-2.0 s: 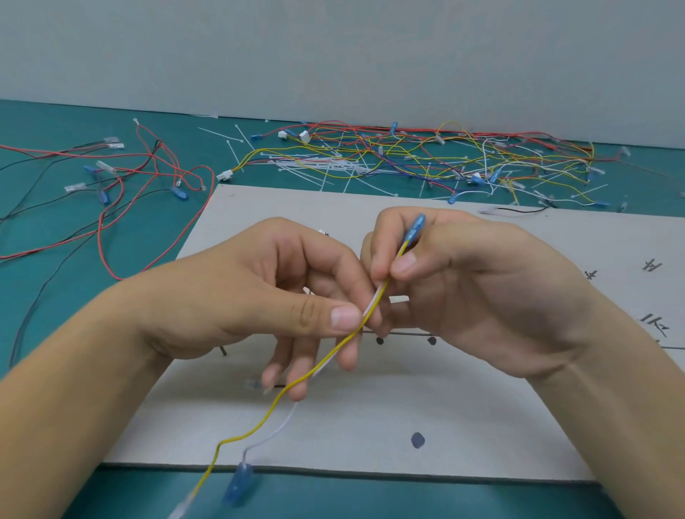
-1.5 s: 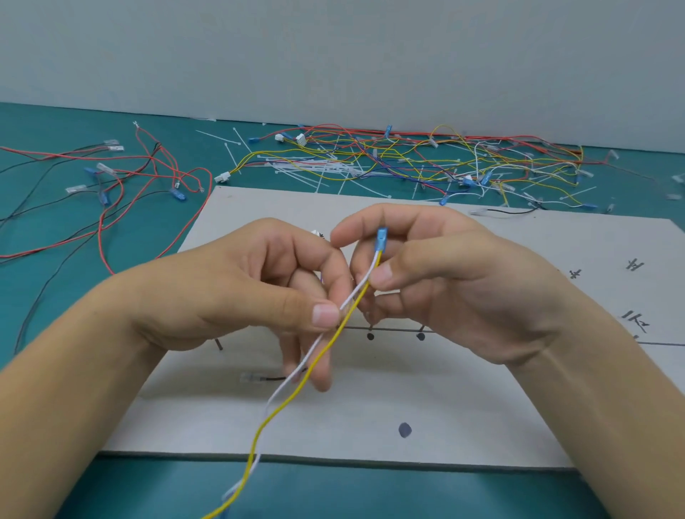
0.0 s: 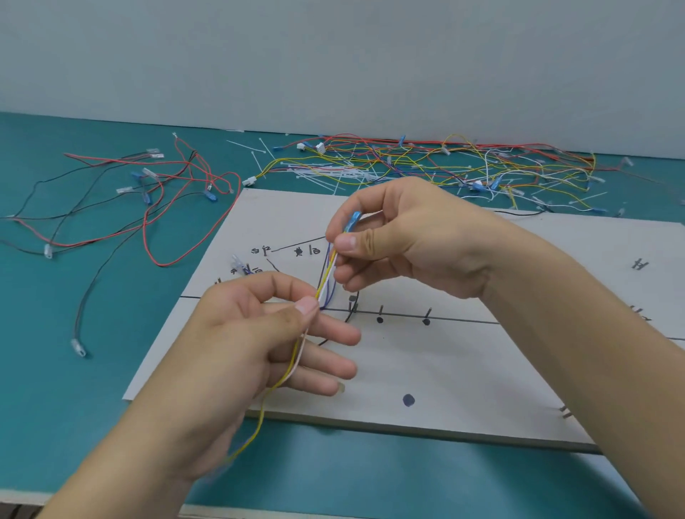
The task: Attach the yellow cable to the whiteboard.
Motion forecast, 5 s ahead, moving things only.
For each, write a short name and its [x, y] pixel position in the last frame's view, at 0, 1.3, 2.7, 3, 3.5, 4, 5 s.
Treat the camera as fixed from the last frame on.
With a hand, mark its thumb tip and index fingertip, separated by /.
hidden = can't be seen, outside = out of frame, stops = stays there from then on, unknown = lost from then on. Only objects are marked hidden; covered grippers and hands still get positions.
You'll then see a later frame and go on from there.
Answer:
yellow and white cable with blue connectors: [299, 340] [291, 299] [313, 326] [315, 326] [310, 324] [319, 331] [325, 330]
left hand: [329, 316]/[318, 319] [290, 301]/[302, 285] [308, 344]/[313, 354] [315, 355]/[314, 373] [306, 345]/[313, 366] [318, 355]/[311, 367] [237, 253]/[244, 251]
right hand: [340, 249]/[334, 247] [309, 243]/[306, 234] [309, 302]/[293, 253] [313, 289]/[303, 284] [297, 294]/[301, 287] [300, 319]/[305, 287] [301, 319]/[305, 287]

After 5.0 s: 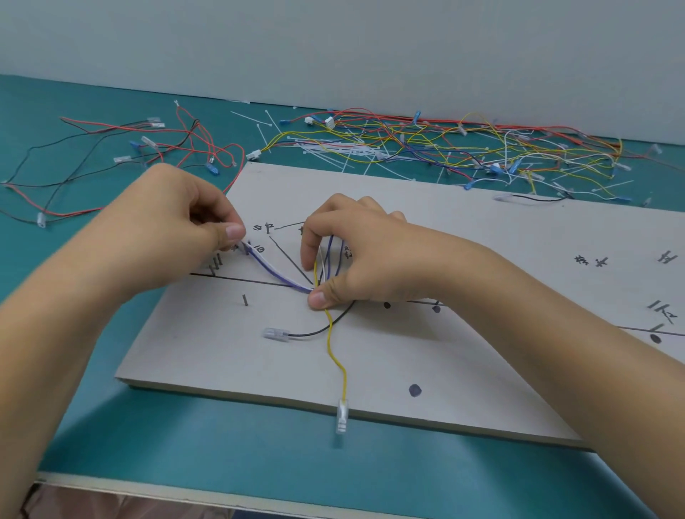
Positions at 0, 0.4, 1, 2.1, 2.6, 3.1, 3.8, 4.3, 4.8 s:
yellow and white cable with blue connectors: [327, 315] [328, 315] [319, 295] [355, 291] [356, 293] [355, 294] [354, 295] [359, 298] [359, 297]
left hand: [237, 230]/[244, 228] [245, 238]/[231, 233] [314, 291]/[331, 287] [351, 295]/[324, 283] [362, 306]/[347, 267] [363, 308]/[356, 258] [361, 306]/[348, 258] [360, 308]/[337, 262] [365, 307]/[363, 236]
right hand: [303, 301]/[309, 268] [302, 303]/[304, 256] [311, 293]/[340, 287] [420, 277]/[407, 282] [405, 256]/[398, 252] [378, 240]/[364, 229] [355, 248]/[360, 245] [360, 261]/[351, 229] [378, 251]/[363, 225]

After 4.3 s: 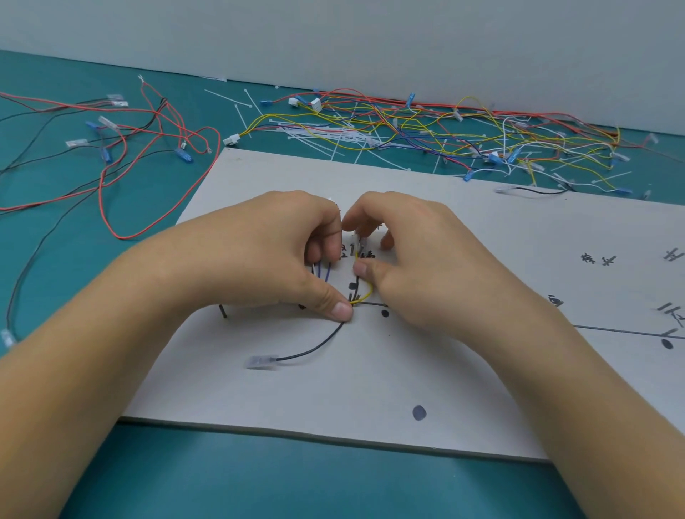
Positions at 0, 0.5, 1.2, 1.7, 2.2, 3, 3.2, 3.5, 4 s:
yellow and white cable with blue connectors: [354, 304] [355, 304] [355, 304] [346, 304] [320, 306] stops
left hand: [357, 318]/[330, 264] [362, 318]/[359, 234] [366, 317]/[361, 239] [355, 315]/[351, 246] [315, 218]/[326, 228] [300, 187]/[304, 198] [290, 173]/[289, 184] [290, 173]/[289, 184] [300, 193]/[298, 207]
right hand: [355, 262]/[345, 226] [375, 251]/[359, 223] [356, 247]/[350, 245] [355, 261]/[352, 240] [357, 262]/[346, 229] [342, 290]/[328, 250] [343, 288]/[329, 250] [349, 286]/[330, 250] [348, 281]/[326, 267]

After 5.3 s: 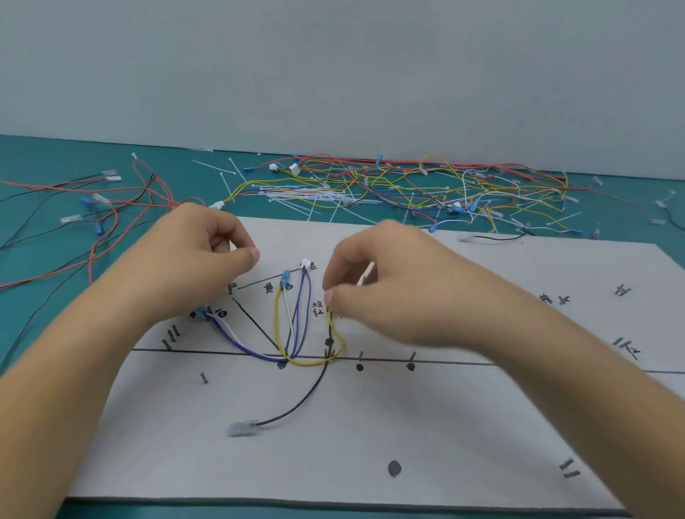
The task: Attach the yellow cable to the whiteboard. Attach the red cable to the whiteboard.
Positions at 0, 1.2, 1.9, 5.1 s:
red cable with a blue connector: hidden [397, 170] [399, 122] hidden
right hand: [330, 289]/[329, 299] [402, 179]/[392, 177] [407, 124]/[415, 129] unknown

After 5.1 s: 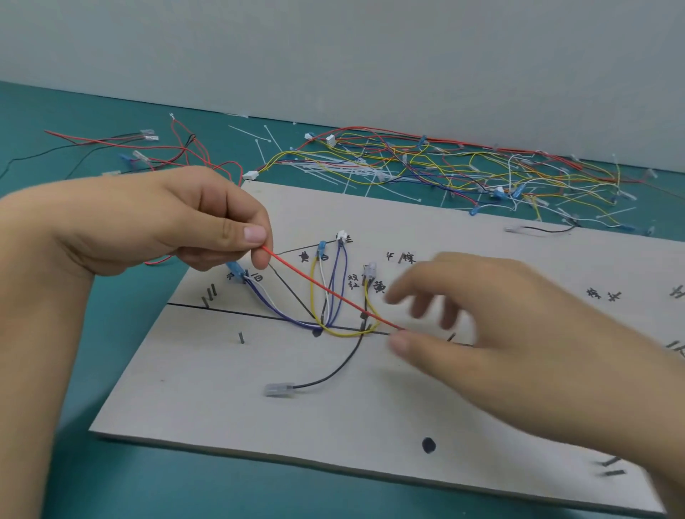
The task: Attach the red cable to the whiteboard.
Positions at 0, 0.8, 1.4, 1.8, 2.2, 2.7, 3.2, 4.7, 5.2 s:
red cable with a blue connector: hidden [366, 322] [367, 333] [372, 329] [393, 320] [410, 350] [430, 340] [482, 346] [482, 345]

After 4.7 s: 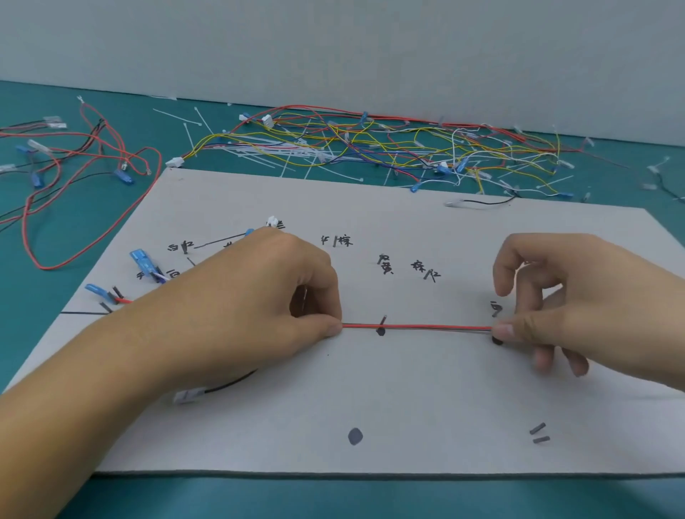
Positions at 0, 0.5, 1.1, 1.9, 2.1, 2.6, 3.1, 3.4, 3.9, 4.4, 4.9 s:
red cable with a blue connector: [412, 326] [414, 326] [314, 317] [414, 309] [403, 330] [395, 325] [386, 324] [385, 324] [385, 324] [397, 327] [397, 325]
left hand: [340, 323]/[333, 330] [339, 322]/[319, 329] [236, 314]/[208, 317] [410, 316]/[393, 325] [400, 315]/[403, 327] [395, 325]/[396, 326] [391, 322]/[398, 323] [391, 322]/[397, 324] [388, 323]/[390, 326] [393, 326]/[388, 324] [367, 315]/[378, 321]
right hand: [496, 329]/[497, 307] [504, 335]/[513, 347] [394, 317]/[410, 324] [527, 314]/[519, 321] [532, 335]/[527, 344] [540, 304]/[578, 296] [535, 243]/[536, 244] [537, 238]/[538, 241] [541, 238]/[521, 225] [458, 295]/[454, 299] [474, 316]/[499, 319]

